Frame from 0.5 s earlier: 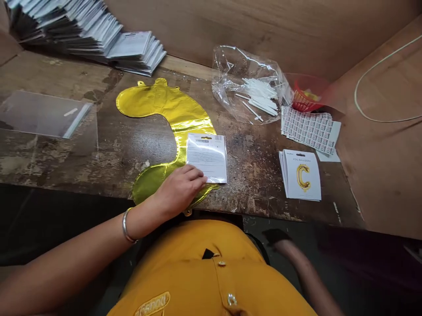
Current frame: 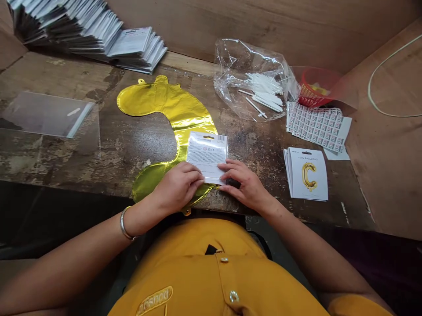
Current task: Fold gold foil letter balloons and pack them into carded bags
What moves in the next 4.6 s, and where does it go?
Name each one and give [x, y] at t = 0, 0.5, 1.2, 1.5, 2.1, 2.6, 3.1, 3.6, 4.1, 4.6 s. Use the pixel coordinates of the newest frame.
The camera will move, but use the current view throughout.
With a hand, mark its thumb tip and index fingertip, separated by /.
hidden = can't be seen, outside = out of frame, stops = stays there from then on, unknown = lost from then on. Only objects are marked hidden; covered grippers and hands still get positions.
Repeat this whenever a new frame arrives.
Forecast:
white carded balloon packet in clear bag: [207, 158] [207, 158] [198, 129] [125, 15] [125, 39] stops
gold foil letter C balloon: [194, 128] [194, 128] [194, 128] [194, 128] [194, 128] [202, 137] [201, 133] [197, 133] [200, 133] [197, 129]
left hand: [203, 180]/[203, 182] [190, 171]/[187, 153] [188, 149]/[196, 136] [106, 31]/[115, 23] [176, 177]/[184, 167] [179, 185]/[179, 182] [179, 169]/[179, 172] [172, 170]/[166, 173] [171, 157]/[174, 154] [190, 184]/[194, 171]
right hand: [219, 188]/[220, 181] [224, 174]/[226, 172] [212, 144]/[203, 146] [201, 172]/[195, 157] [204, 168]/[200, 153] [214, 182]/[206, 169] [202, 178]/[198, 179] [197, 171]/[211, 177] [195, 170]/[198, 173] [195, 162]/[196, 165]

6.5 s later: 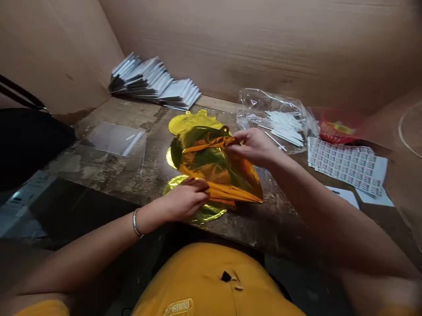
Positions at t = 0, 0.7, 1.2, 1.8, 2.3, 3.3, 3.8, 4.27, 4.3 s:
gold foil letter C balloon: [221, 167] [208, 165] [208, 167] [208, 162] [207, 159] [208, 161] [211, 160] [225, 150] [221, 148]
left hand: [206, 200]/[210, 200] [201, 199]/[206, 193] [191, 178]/[194, 164] [192, 168]/[198, 155] [208, 212]/[213, 192] [182, 148]/[171, 134] [183, 146]/[179, 143] [221, 181]/[224, 178] [219, 188]/[221, 186]
right hand: [228, 153]/[228, 156] [202, 142]/[207, 145] [206, 147]/[205, 138] [203, 195]/[206, 168] [209, 199]/[208, 171] [222, 214]/[218, 187] [220, 214]/[218, 188] [258, 187]/[287, 154] [256, 190]/[280, 158]

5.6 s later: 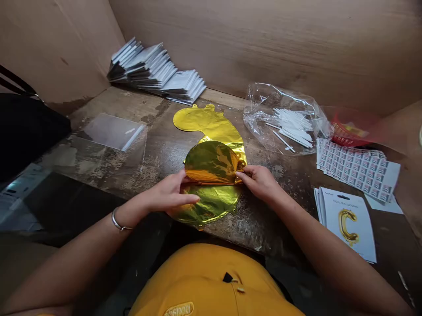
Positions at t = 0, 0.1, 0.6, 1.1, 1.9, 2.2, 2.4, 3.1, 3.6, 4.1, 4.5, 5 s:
gold foil letter C balloon: [214, 165] [213, 162] [214, 165] [216, 165] [218, 164] [218, 166] [219, 165] [218, 195] [219, 177] [218, 176] [220, 181] [225, 199]
left hand: [201, 196]/[207, 171] [201, 185]/[197, 159] [203, 173]/[204, 173] [211, 177]/[210, 157] [202, 163]/[206, 146] [204, 175]/[208, 159] [205, 172]/[208, 156] [202, 193]/[204, 194] [203, 180]/[203, 178] [202, 186]/[212, 182] [208, 191]/[208, 193] [212, 206]/[224, 202]
right hand: [236, 174]/[239, 183] [235, 170]/[239, 179] [236, 169]/[237, 176] [212, 177]/[213, 157] [210, 178]/[212, 158] [226, 184]/[221, 159] [232, 180]/[223, 172] [235, 217]/[224, 193] [232, 183]/[237, 191] [228, 183]/[220, 177] [229, 189]/[222, 178] [240, 213]/[231, 204]

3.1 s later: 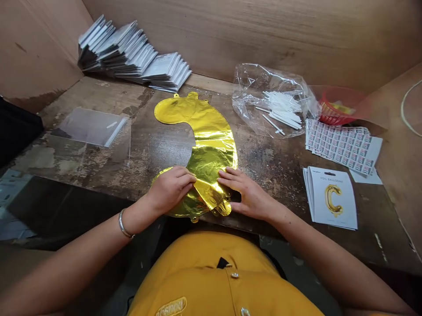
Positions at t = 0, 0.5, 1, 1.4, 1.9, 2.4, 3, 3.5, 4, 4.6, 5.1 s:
gold foil letter C balloon: [210, 183] [210, 166] [209, 164] [211, 169] [217, 187] [222, 179] [217, 177] [215, 176] outside outside [226, 178]
white folded card with gold C: [333, 198] [333, 198] [333, 198] [333, 198] [333, 198] [333, 198] [333, 198] [333, 198] [333, 198] [331, 150] [218, 166]
left hand: [193, 182]/[195, 183] [193, 169]/[194, 168] [193, 175]/[203, 171] [200, 180]/[199, 182] [204, 194]/[216, 189] [211, 186]/[210, 187] [209, 183]/[212, 179] [203, 182]/[212, 174] [291, 171]/[320, 159] [303, 153]/[306, 156] [198, 161]/[204, 163]
right hand: [228, 202]/[216, 181] [224, 170]/[229, 178] [220, 171]/[211, 165] [220, 175]/[213, 166] [232, 198]/[224, 191] [236, 189]/[232, 192] [230, 179]/[233, 180] [226, 184]/[222, 180] outside/[421, 205] outside [233, 181]/[234, 180]

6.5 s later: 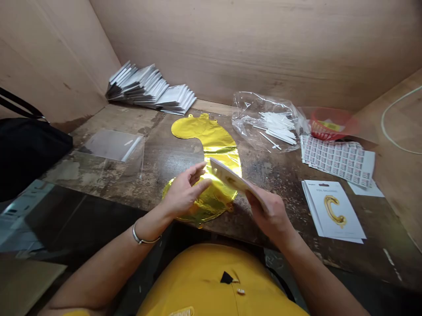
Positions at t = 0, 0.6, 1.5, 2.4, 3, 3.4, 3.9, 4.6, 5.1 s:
white folded card with gold C: [234, 180] [208, 181] [229, 176] [240, 192] [248, 204] [245, 206] [237, 195] [230, 188] [226, 183]
clear self-seal plastic bag: [113, 145] [113, 145] [120, 147] [198, 176] [200, 178] [198, 177] [197, 174] [225, 182] [223, 182]
left hand: [214, 180]/[213, 172] [206, 186]/[202, 178] [121, 148]/[119, 148] [217, 179]/[214, 183] [218, 186]/[223, 179] [218, 194]/[227, 180] [217, 196]/[227, 182] [220, 175]/[213, 171] [224, 184]/[222, 181]
right hand: [242, 197]/[234, 184] [230, 183]/[220, 182] [235, 177]/[231, 179] unknown

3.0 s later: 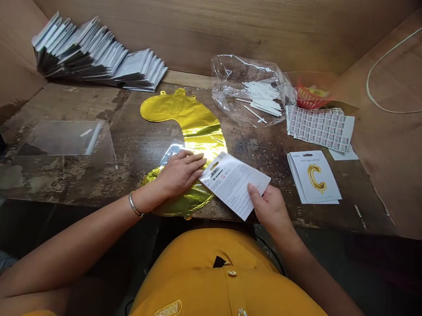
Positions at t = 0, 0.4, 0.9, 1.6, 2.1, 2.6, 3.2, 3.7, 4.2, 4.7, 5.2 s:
white folded card with gold C: [235, 184] [233, 187] [223, 177] [214, 171] [208, 167] [205, 167] [216, 159] [217, 164] [217, 165] [205, 153] [196, 164]
clear self-seal plastic bag: [183, 164] [180, 163] [178, 160] [205, 165] [203, 165] [202, 167] [215, 159] [217, 163] [217, 165] [207, 156] [198, 165]
left hand: [202, 171]/[207, 162] [203, 179]/[212, 163] [202, 181]/[212, 165] [200, 159]/[194, 155] [206, 168]/[205, 165] [209, 171]/[209, 166] [222, 191]/[221, 185] [226, 195]/[226, 189] [224, 193]/[225, 190] [207, 203]/[213, 190] [211, 188]/[207, 161]
right hand: [247, 183]/[241, 184] [243, 185]/[237, 185] [233, 174]/[228, 174] [232, 176]/[223, 172] [224, 182]/[226, 188] [224, 179]/[225, 190] [232, 168]/[229, 171] [225, 197]/[215, 191] [235, 183]/[233, 170] [220, 166]/[230, 174] [262, 118]/[263, 117]

